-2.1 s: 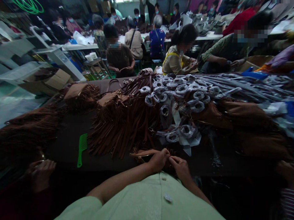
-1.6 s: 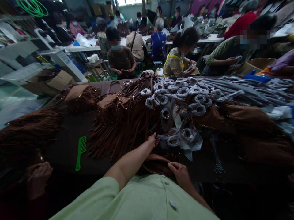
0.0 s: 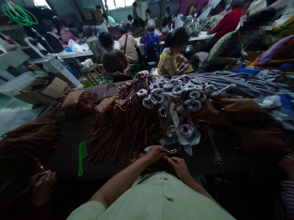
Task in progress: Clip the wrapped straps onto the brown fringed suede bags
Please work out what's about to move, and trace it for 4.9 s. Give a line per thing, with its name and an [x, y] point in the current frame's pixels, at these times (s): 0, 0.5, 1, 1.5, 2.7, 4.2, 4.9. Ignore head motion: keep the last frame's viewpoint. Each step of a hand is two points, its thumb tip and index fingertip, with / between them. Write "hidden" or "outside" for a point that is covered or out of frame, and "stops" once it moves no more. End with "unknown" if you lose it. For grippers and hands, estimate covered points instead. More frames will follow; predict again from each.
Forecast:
brown fringed suede bag: [158, 165] [161, 167] [161, 168] [166, 167] [165, 169] stops
left hand: [165, 154]/[169, 153] [167, 159]/[171, 158] [168, 160]/[167, 160] [168, 151]/[168, 153] [171, 161]/[169, 157] [172, 162]/[169, 159] [172, 163]/[169, 160]
right hand: [168, 159]/[167, 161] [169, 158]/[168, 161] [167, 162]/[168, 165] [174, 158]/[175, 156] [172, 160]/[170, 160] [172, 161]/[171, 164] [172, 162]/[170, 163]

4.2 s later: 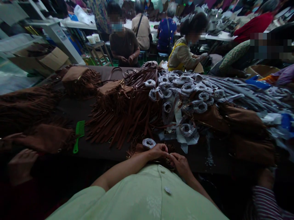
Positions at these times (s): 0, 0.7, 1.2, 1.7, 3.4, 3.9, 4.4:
brown fringed suede bag: [162, 161] [161, 161] [160, 161] [161, 161] [150, 158] [152, 156] [155, 153]
coiled strap in white wrapping: [149, 143] [149, 143] [149, 143] [149, 144] [157, 152] hidden hidden
left hand: [170, 156]/[167, 152] [170, 157]/[167, 153] [170, 157]/[167, 153] [169, 158]/[165, 153] [154, 146]/[156, 146] [153, 153]/[156, 144] [142, 152]/[141, 152]
right hand: [171, 155]/[168, 157] [171, 155]/[167, 156] [171, 155]/[168, 157] [169, 158]/[165, 156] [164, 157]/[160, 150] [163, 153]/[163, 154] [163, 148]/[161, 147]

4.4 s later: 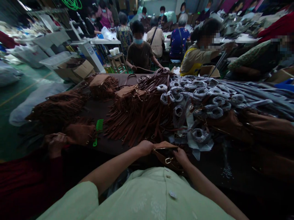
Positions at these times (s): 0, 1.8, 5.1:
brown fringed suede bag: [80, 133] [80, 133] [157, 137]
right hand: [173, 151]/[171, 150] [171, 155]/[168, 154] [157, 131]/[158, 127]

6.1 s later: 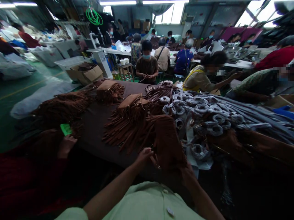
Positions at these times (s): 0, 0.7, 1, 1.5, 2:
brown fringed suede bag: [169, 145] [163, 153] [164, 161] [167, 165] [164, 170]
left hand: [156, 151]/[156, 151] [174, 168]/[175, 161] [179, 180]/[179, 183] [147, 163]/[142, 164] [161, 162]/[160, 163]
right hand: [177, 162]/[176, 154] [192, 160]/[181, 157] [179, 168]/[178, 169] [185, 169]/[189, 173] [183, 169]/[185, 169]

